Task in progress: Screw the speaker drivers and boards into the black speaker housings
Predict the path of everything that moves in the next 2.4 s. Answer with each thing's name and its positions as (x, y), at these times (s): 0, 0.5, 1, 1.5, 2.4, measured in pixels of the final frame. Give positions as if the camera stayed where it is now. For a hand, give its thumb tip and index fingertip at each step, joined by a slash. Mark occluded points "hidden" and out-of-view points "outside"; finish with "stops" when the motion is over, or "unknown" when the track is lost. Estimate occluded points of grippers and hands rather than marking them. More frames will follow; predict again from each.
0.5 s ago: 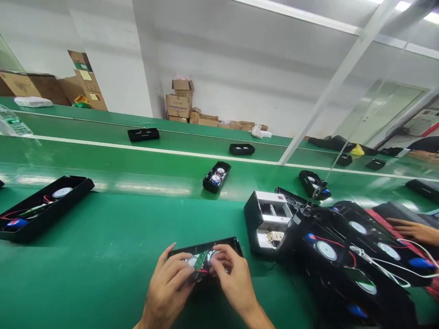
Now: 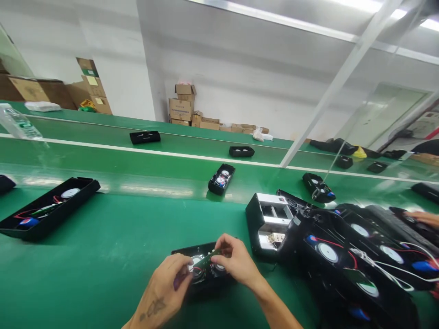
black speaker housing with two drivers: (205, 268) (205, 268) (212, 264) (213, 261) (208, 255)
left hand: (189, 274)/(191, 266) (190, 265)/(190, 270) (190, 295)/(194, 281) (195, 288)/(195, 284) (200, 272)/(195, 260)
right hand: (213, 258)/(217, 250) (220, 262)/(212, 259) (215, 284)/(211, 293) (213, 287)/(209, 282) (206, 271)/(205, 264)

